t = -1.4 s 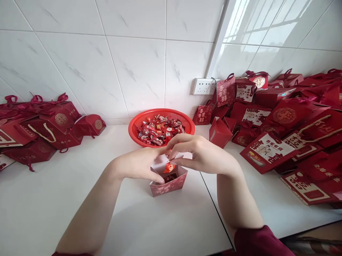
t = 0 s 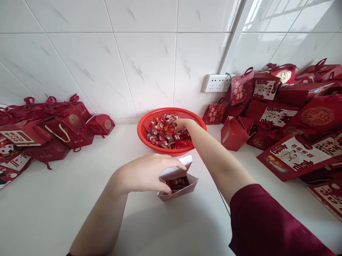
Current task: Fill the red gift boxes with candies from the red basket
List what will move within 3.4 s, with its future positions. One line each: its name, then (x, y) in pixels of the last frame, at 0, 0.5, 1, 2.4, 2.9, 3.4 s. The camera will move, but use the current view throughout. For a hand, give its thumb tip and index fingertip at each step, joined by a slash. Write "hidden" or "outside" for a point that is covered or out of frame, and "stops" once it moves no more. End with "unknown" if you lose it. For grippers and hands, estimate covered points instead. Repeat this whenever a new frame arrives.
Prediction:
red floral gift box: (177, 183) (175, 180) (179, 189) (179, 189) (175, 192) (180, 195)
red snack packet with white lettering and green spot: hidden (180, 133) (176, 137) (185, 139) (191, 202) (215, 241)
left hand: (170, 188)/(189, 177) (169, 169)/(182, 162) (174, 139)/(174, 139) (173, 165)/(169, 160) (171, 174)/(176, 179) (177, 194)/(178, 183)
right hand: (174, 130)/(174, 129) (181, 126)/(181, 125) (196, 142)/(192, 136) (188, 141)/(185, 143) (199, 206)/(194, 199) (230, 250)/(220, 237)

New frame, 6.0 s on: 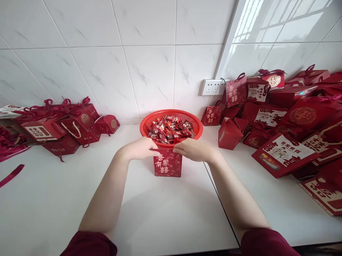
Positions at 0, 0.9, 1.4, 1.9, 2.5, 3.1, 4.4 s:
red floral gift box: (168, 161) (129, 132) (131, 120) stops
plain red gift box with window: (230, 134) (230, 134) (230, 134) (230, 134) (228, 130) hidden (177, 172)
small red tapered gift box: (242, 125) (242, 125) (242, 125) (242, 125) (242, 123) hidden (235, 134)
left hand: (160, 155)/(149, 151) (129, 129)/(125, 133) (135, 121)/(133, 121) (132, 118)/(124, 111) (192, 184)/(199, 176) (191, 181)/(197, 172) (170, 155)/(169, 163)
right hand: (175, 150)/(182, 158) (187, 145)/(186, 147) (201, 131)/(198, 134) (254, 124)/(246, 125) (234, 135)/(238, 131) unknown

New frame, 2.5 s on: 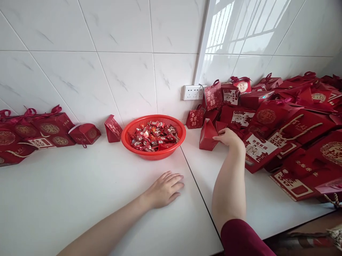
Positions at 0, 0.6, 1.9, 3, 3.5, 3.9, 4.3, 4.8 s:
plain red gift box with window: (208, 135) hidden (156, 187) (158, 200) (158, 179) (158, 177) (156, 177) (155, 173)
small red tapered gift box: (220, 127) hidden (206, 141) stops
left hand: (178, 193)/(184, 184) (176, 190)/(183, 179) (151, 168)/(151, 175) (155, 215)/(159, 186) (152, 173)/(166, 169) (153, 184)/(164, 176) (151, 189)/(165, 183) (151, 182)/(163, 179)

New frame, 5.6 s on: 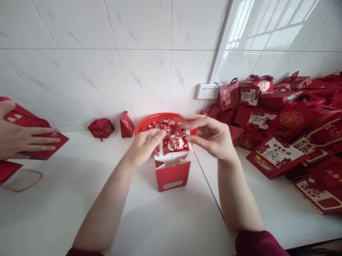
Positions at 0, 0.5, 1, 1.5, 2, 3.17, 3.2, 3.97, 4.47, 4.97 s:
plain red gift box with window: (173, 173) (173, 173) (174, 170) (177, 180) (179, 178) (187, 178) (186, 178) (169, 171) stops
red and white snack packet: (174, 143) (170, 144) (182, 139) (179, 166) (181, 173) hidden hidden hidden hidden hidden
shiny red snack packet with yellow print: hidden hidden hidden hidden hidden hidden hidden (178, 122) (158, 131) (160, 148)
left hand: (165, 132)/(167, 139) (172, 144)/(170, 138) (169, 158)/(172, 155) (172, 185)/(177, 172) (169, 185)/(180, 172) (174, 178)/(183, 190) (174, 178)/(183, 190) (163, 133)/(164, 141) (158, 129)/(161, 131) (165, 136)/(164, 128)
right hand: (189, 137)/(189, 129) (177, 148)/(171, 133) (189, 144)/(185, 131) (190, 160)/(192, 167) (193, 167)/(190, 168) (179, 140)/(174, 143) (180, 139)/(174, 140) (180, 123)/(179, 120) (166, 147)/(164, 138) (166, 147)/(170, 148)

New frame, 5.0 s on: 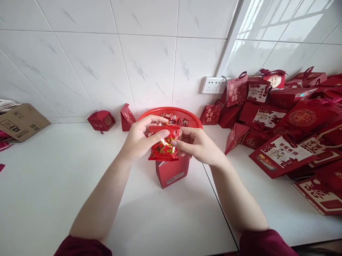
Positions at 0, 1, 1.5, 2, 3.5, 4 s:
plain red gift box with window: (173, 171) (173, 171) (173, 171) (174, 167) (184, 175) (180, 172)
shiny red snack packet with yellow print: (164, 143) (175, 127) (183, 141) (191, 132) (214, 118) (187, 167)
left hand: (169, 131)/(168, 122) (166, 131)/(169, 135) (172, 145)/(157, 150) (172, 153)/(168, 160) (177, 186)/(190, 179) (174, 177)/(184, 166)
right hand: (171, 143)/(174, 143) (175, 139)/(180, 141) (186, 145)/(183, 125) (197, 131)/(197, 124) (223, 119)/(225, 112) (193, 167)/(182, 165)

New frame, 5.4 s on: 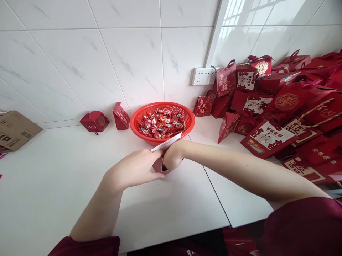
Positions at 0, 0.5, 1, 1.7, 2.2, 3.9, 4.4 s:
plain red gift box with window: (166, 158) (169, 156) (168, 174) (167, 160) stops
left hand: (163, 174)/(165, 164) (171, 170)/(165, 163) (152, 157)/(155, 165) (143, 132)/(147, 133) (154, 138)/(147, 144) (153, 139)/(146, 144) (153, 139)/(144, 144)
right hand: (168, 173)/(170, 170) (169, 169)/(170, 169) (174, 160)/(171, 168) (175, 128)/(177, 131) (171, 138)/(174, 138) (172, 136)/(167, 138) (173, 140)/(169, 140)

